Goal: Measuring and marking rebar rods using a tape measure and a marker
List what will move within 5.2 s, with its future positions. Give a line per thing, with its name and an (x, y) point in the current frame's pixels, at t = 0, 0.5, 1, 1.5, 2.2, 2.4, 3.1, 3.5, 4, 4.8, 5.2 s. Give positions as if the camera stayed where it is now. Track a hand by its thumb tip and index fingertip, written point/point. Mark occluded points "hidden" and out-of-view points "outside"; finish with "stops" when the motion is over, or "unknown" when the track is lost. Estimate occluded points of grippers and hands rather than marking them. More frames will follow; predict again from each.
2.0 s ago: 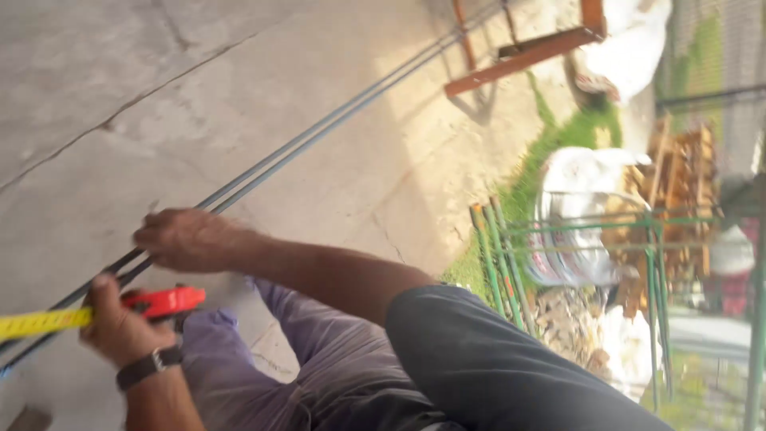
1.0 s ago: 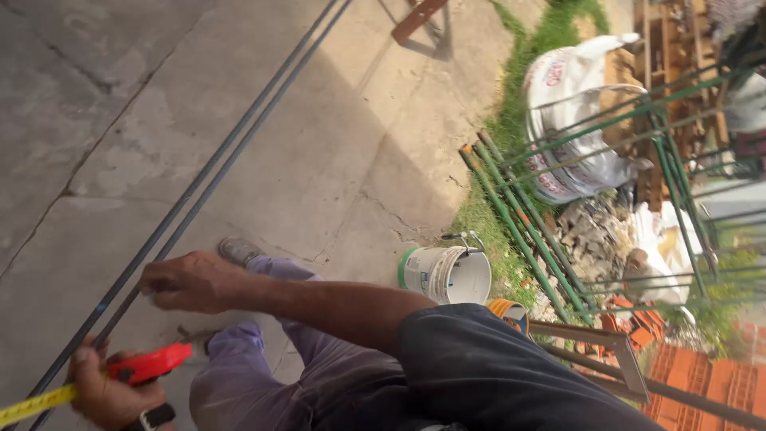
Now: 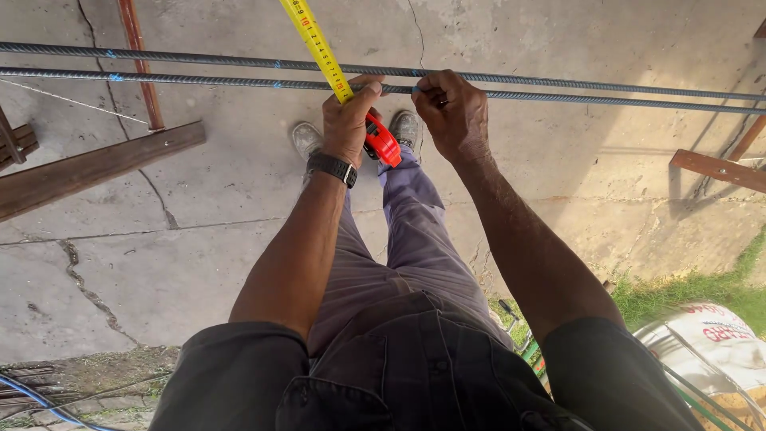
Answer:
red tape measure with yellow blade: (379, 140) (379, 137) (380, 139) (463, 162) (480, 140) (483, 137) (481, 141) (485, 144) (569, 158) (579, 141) (580, 142)
small blue chalk marker: (416, 91) (414, 91) (481, 87) (543, 83) (558, 78) (563, 76) (534, 97) (564, 119) (671, 98) (657, 99) (650, 99)
left hand: (375, 90)/(381, 81) (375, 87)/(380, 81) (378, 88)/(377, 77) (482, 114)/(468, 106) (487, 94)/(479, 99) (490, 94)/(489, 92) (490, 95)/(488, 92) (497, 93)/(490, 89) (590, 110)/(573, 99) (585, 94)/(578, 97) (587, 94)/(581, 96)
right hand: (418, 94)/(420, 91) (417, 99)/(417, 94) (419, 121)/(423, 119) (546, 86)/(545, 84) (539, 88)/(539, 93) (562, 82)/(560, 81) (538, 101)/(537, 103) (564, 121)/(568, 118) (676, 101)/(672, 98) (646, 104)/(644, 103) (654, 103)/(653, 99)

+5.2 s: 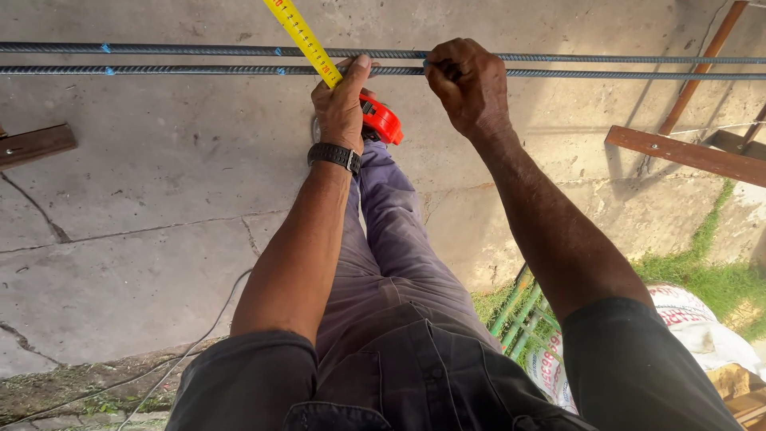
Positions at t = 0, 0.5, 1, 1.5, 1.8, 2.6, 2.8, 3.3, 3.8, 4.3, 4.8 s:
red tape measure with yellow blade: (377, 121) (377, 119) (443, 148) (494, 117) (498, 118) (495, 118) (493, 116) (539, 136) (588, 117) (589, 113) (589, 111)
small blue chalk marker: (426, 63) (503, 73) (579, 82) hidden hidden (554, 74) (590, 77) (675, 83) (675, 60) (706, 50) hidden
left hand: (364, 62)/(368, 66) (364, 59)/(366, 64) (455, 91)/(448, 83) (494, 61)/(488, 70) (496, 62)/(487, 71) (493, 62)/(487, 70) (492, 62)/(486, 67) (550, 82)/(540, 88) (593, 67)/(586, 73) (595, 62)/(583, 67) (592, 60)/(582, 66)
right hand: (431, 68)/(429, 63) (425, 104)/(422, 105) (583, 84)/(583, 83) (560, 58)/(557, 56) (559, 65)/(555, 64) (554, 76)/(559, 76) (540, 99)/(544, 97) (679, 85)/(678, 81) (683, 61)/(676, 60) (712, 50)/(707, 51) (652, 89)/(658, 87)

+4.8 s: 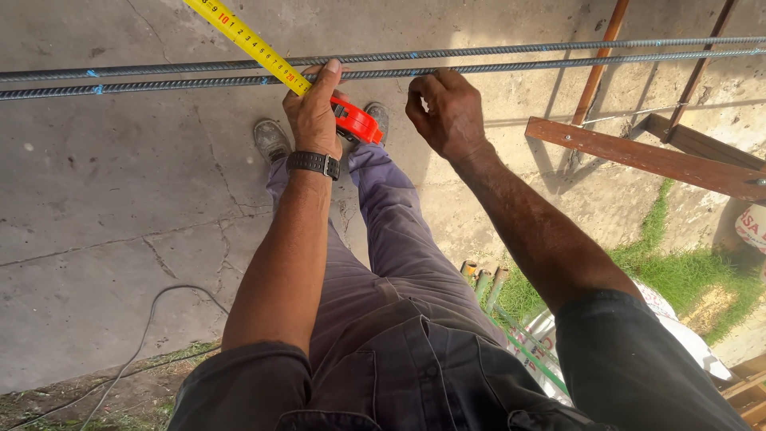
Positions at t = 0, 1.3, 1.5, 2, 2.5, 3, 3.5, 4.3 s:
red tape measure with yellow blade: (354, 121) (481, 138) (495, 121) (502, 111) (501, 108) (500, 108) (499, 109) (584, 126)
small blue chalk marker: hidden (588, 63) (576, 50) (559, 48) (589, 25) (558, 57) (615, 57) (703, 56)
left hand: (334, 65)/(332, 72) (491, 85)/(480, 86) (491, 66)/(487, 69) (495, 60)/(487, 66) (494, 56)/(486, 65) (494, 56)/(484, 64) (494, 54)/(487, 63) (600, 74)/(586, 72)
right hand: (414, 92)/(415, 91) (592, 62)/(597, 58) (578, 50)/(580, 53) (565, 48)/(563, 51) (596, 23)/(594, 29) (564, 59)/(562, 56) (548, 78)/(549, 80) (708, 55)/(704, 57)

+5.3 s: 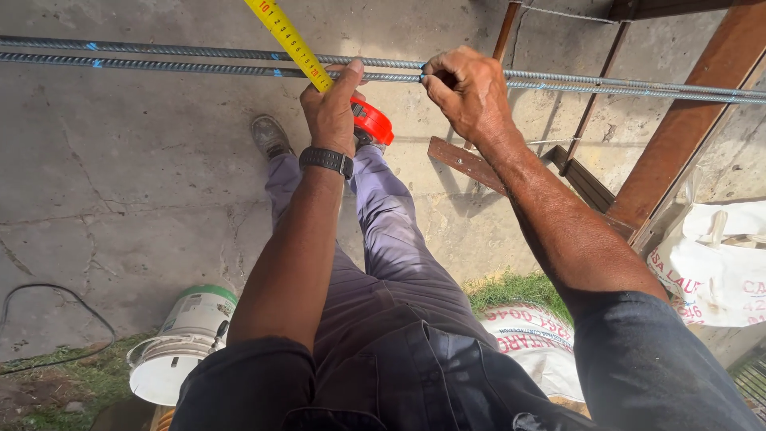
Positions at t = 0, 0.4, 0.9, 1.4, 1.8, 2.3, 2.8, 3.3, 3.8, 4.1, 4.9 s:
red tape measure with yellow blade: (369, 122) (371, 122) (374, 132) (473, 157) (487, 132) (490, 124) (494, 124) (484, 125) stops
small blue chalk marker: (424, 78) (451, 107) (484, 141) (582, 97) (559, 78) (554, 79) (560, 82) (638, 96) (659, 85) (662, 87) (607, 168)
left hand: (359, 63)/(354, 71) (358, 67)/(354, 74) (364, 71)/(343, 87) (492, 104)/(481, 108) (492, 78)/(459, 90) (493, 74)/(457, 88) (497, 72)/(477, 79) (490, 73)/(452, 82) (486, 73)/(449, 84) (485, 71)/(449, 84) (490, 76)/(467, 81)
right hand: (432, 69)/(434, 76) (428, 85)/(436, 88) (485, 140)/(487, 141) (585, 99)/(587, 96) (563, 77)/(572, 87) (563, 79)/(561, 79) (566, 81)/(567, 84) (643, 98)/(640, 98) (666, 84)/(664, 88) (668, 92)/(662, 95) (607, 168)/(611, 166)

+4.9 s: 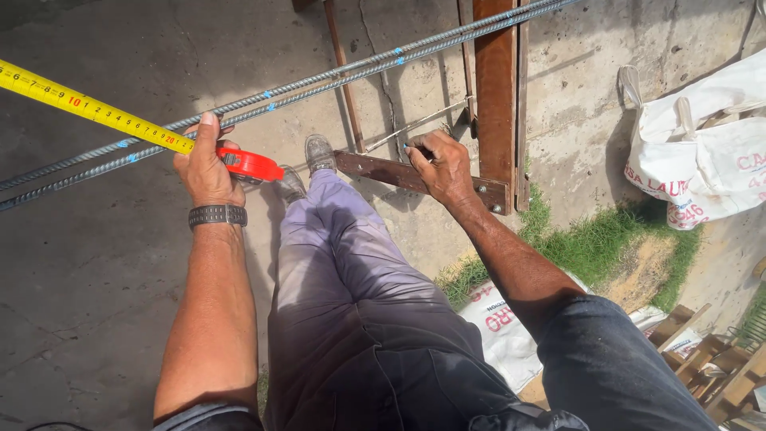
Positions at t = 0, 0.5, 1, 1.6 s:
red tape measure with yellow blade: (247, 165) (346, 212) (468, 180) (490, 98)
small blue chalk marker: (408, 150) (517, 174) (584, 157) (537, 29)
left hand: (212, 117)/(206, 127) (347, 161)/(340, 163) (469, 131)/(462, 135) (479, 43)/(478, 62)
right hand: (409, 150)/(410, 147) (518, 175)/(523, 172) (585, 159)/(588, 155) (543, 26)/(541, 27)

